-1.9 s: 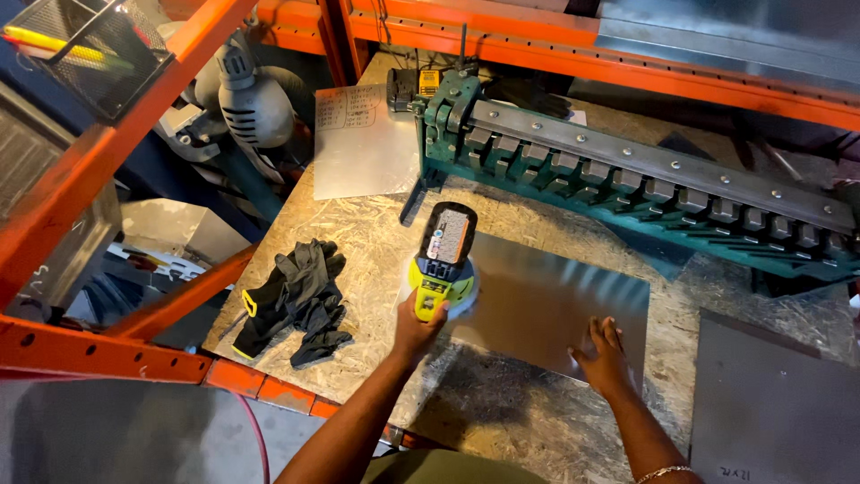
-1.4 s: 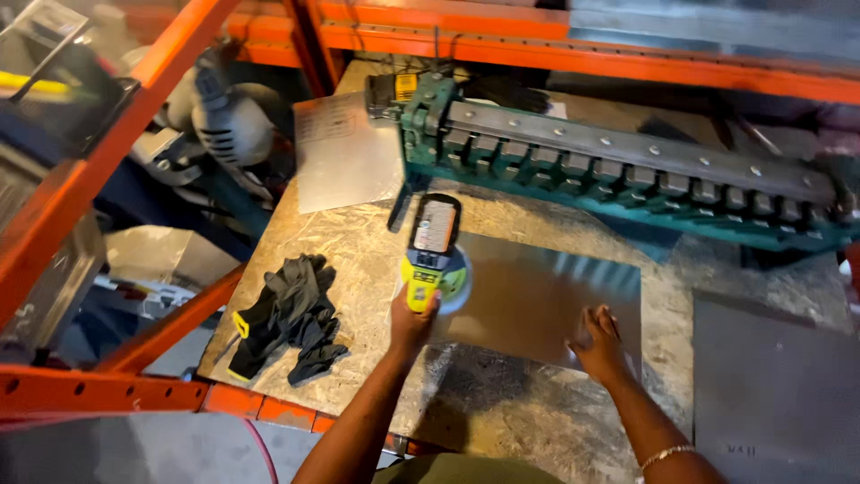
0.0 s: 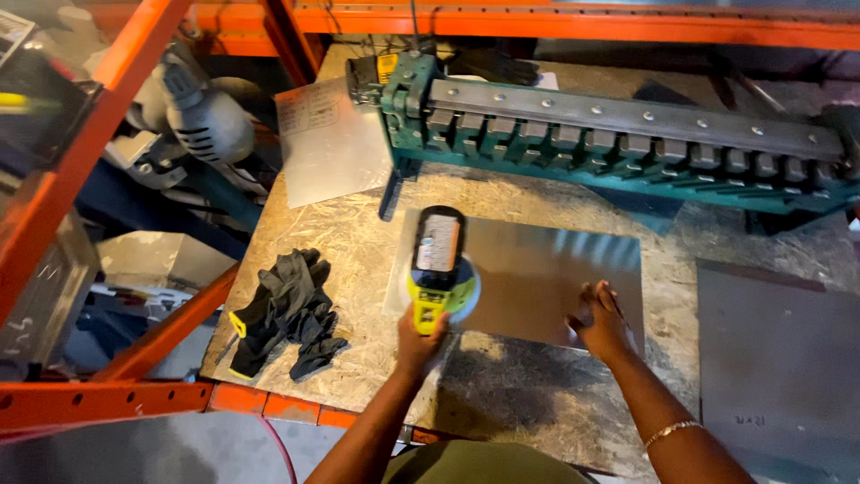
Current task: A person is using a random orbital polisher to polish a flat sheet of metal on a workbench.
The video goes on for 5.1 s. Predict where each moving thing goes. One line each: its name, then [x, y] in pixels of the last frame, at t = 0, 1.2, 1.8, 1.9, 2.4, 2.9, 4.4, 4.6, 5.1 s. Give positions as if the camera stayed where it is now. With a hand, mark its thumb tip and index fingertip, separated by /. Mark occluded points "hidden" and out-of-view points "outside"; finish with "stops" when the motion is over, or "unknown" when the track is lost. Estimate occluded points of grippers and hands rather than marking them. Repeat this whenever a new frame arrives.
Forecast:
yellow-green cordless orbital polisher: [438, 270] [411, 252] [462, 256] [461, 256] [417, 258] [408, 257] [536, 275] [550, 275] [635, 284]
left hand: [449, 315]/[434, 314] [438, 289]/[420, 288] [473, 299]/[459, 289] [470, 299]/[457, 290] [433, 296]/[421, 290] [427, 293]/[417, 288] [472, 321]/[476, 307] [438, 312]/[425, 294] [440, 321]/[427, 292]
right hand: [566, 319]/[584, 285] [565, 320]/[586, 285] [565, 317]/[583, 282] [565, 316]/[582, 281] [566, 319]/[584, 283] [565, 319]/[585, 283] [551, 300]/[544, 301] [574, 300]/[571, 310] [650, 302]/[637, 325]

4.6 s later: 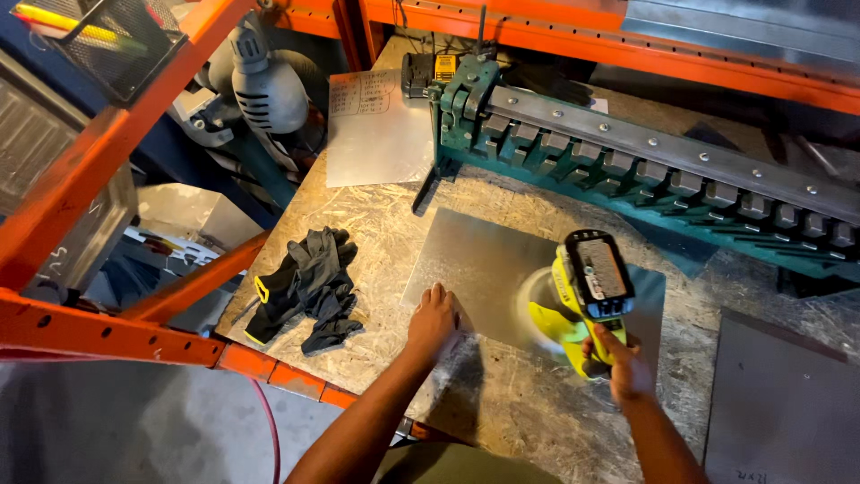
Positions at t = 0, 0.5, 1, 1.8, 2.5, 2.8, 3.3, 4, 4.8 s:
yellow-green cordless orbital polisher: [578, 298] [661, 323] [674, 350] [705, 353] [612, 316] [575, 285] [564, 282] [683, 320] [608, 278]
right hand: [598, 327]/[593, 336] [674, 343]/[657, 363] [687, 382]/[670, 399] [720, 388]/[701, 408] [623, 343]/[613, 364] [581, 307]/[573, 329] [569, 308]/[569, 327] [687, 340]/[666, 364] [610, 295]/[599, 319]

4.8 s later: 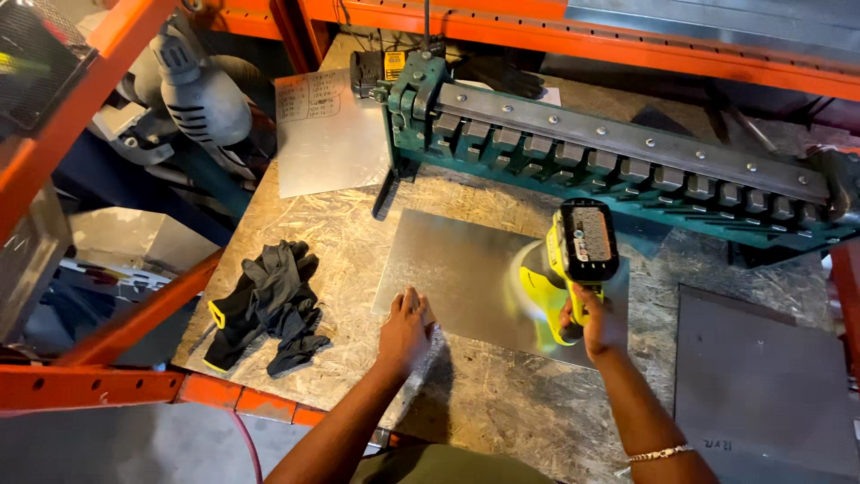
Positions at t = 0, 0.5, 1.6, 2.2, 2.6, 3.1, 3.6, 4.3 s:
yellow-green cordless orbital polisher: [568, 269] [552, 276] [631, 334] [529, 303] [503, 286] [557, 283] [607, 294] [574, 290]
left hand: [434, 330]/[423, 299] [434, 329]/[422, 299] [439, 325]/[422, 302] [424, 328]/[423, 307] [417, 330]/[423, 309] [417, 328]/[425, 313] [419, 328]/[424, 313] [436, 327]/[428, 310]
right hand: [571, 285]/[562, 310] [553, 297]/[553, 315] [643, 362]/[623, 387] [535, 331]/[533, 349] [514, 316]/[522, 324] [561, 302]/[550, 328] [607, 308]/[592, 332] [574, 308]/[563, 330]

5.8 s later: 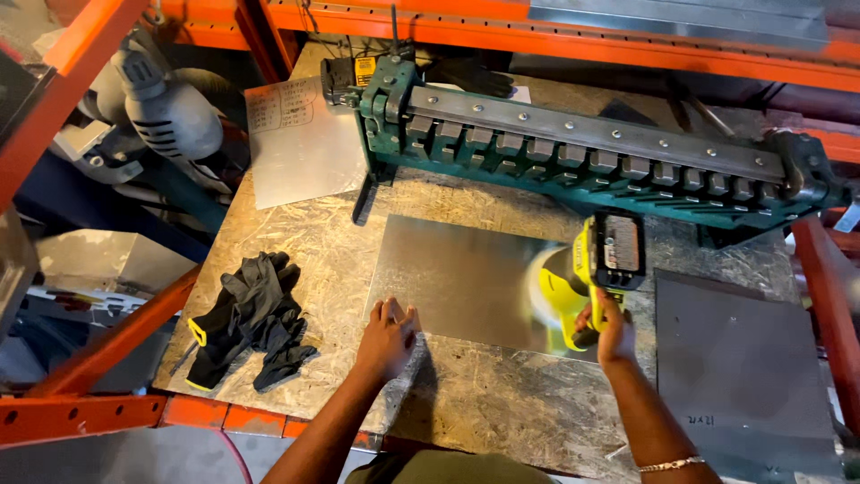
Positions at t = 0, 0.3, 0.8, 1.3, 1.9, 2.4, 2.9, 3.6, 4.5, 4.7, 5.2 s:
yellow-green cordless orbital polisher: [593, 277] [619, 288] [631, 317] [572, 309] [486, 284] [461, 268] [482, 263] [465, 280] [477, 265] [466, 263] [483, 264]
right hand: [597, 289]/[581, 312] [623, 302]/[605, 324] [636, 338]/[618, 362] [575, 335]/[571, 344] [489, 305]/[493, 325] [464, 285]/[472, 306] [482, 278]/[484, 307] [467, 300]/[470, 325] [475, 278]/[477, 307] [462, 277]/[467, 308] [478, 278]/[479, 307]

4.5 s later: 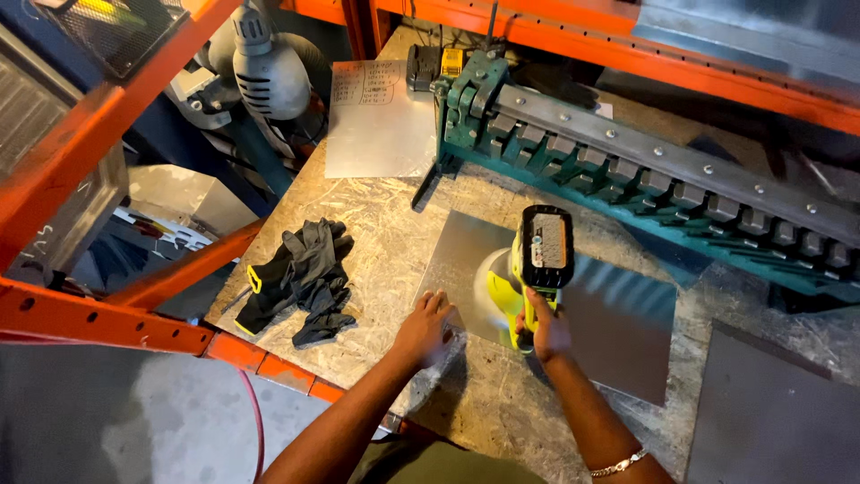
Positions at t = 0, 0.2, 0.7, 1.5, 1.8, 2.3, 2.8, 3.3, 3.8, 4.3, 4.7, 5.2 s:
yellow-green cordless orbital polisher: [531, 274] [520, 270] [537, 274] [525, 289] [503, 291] [481, 272] [483, 256] [480, 266] [445, 270] [467, 276] [496, 280] [476, 255]
left hand: [450, 335]/[453, 310] [451, 335]/[454, 309] [452, 335]/[455, 309] [454, 327]/[455, 302] [468, 327]/[471, 308] [482, 324]/[477, 321] [491, 295]/[483, 312] [489, 308]/[481, 318] [458, 315]/[451, 325] [479, 323]/[472, 332] [501, 327]/[496, 331] [486, 292]/[478, 311]
right hand: [527, 287]/[522, 316] [514, 283]/[512, 315] [529, 287]/[523, 317] [516, 307]/[511, 331] [488, 311]/[479, 321] [520, 321]/[519, 319] [590, 350]/[613, 321] stops

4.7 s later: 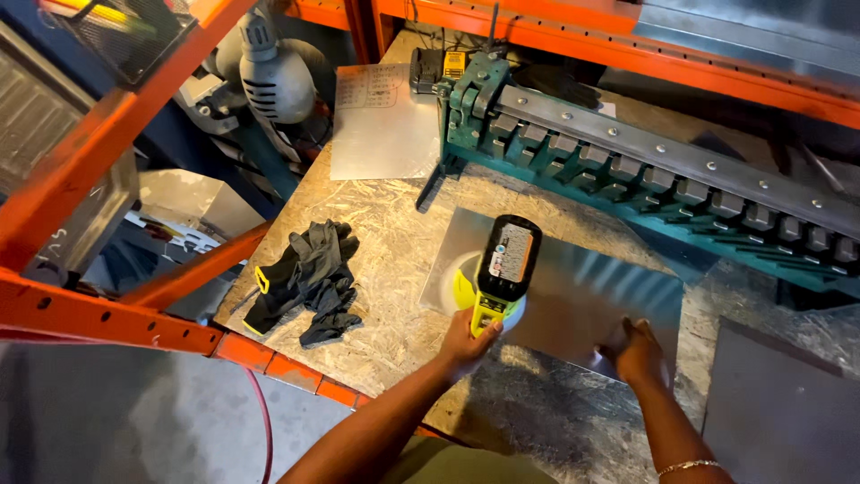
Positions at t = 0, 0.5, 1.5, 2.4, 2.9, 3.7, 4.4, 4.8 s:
yellow-green cordless orbital polisher: [500, 280] [480, 255] [525, 286] [592, 305] [550, 304] [681, 355] [685, 355] [627, 340]
left hand: [505, 326]/[500, 330] [490, 292]/[482, 311] [528, 328]/[520, 338] [459, 306]/[454, 293] [467, 315]/[454, 283] [479, 313]/[457, 284] [477, 317]/[458, 282] [469, 316]/[458, 289]
right hand: [599, 347]/[624, 317] [593, 347]/[623, 318] [598, 349]/[622, 322] [591, 327]/[578, 344] [538, 356]/[546, 353] [654, 398]/[663, 400] [658, 401]/[669, 401] [613, 394]/[623, 389]

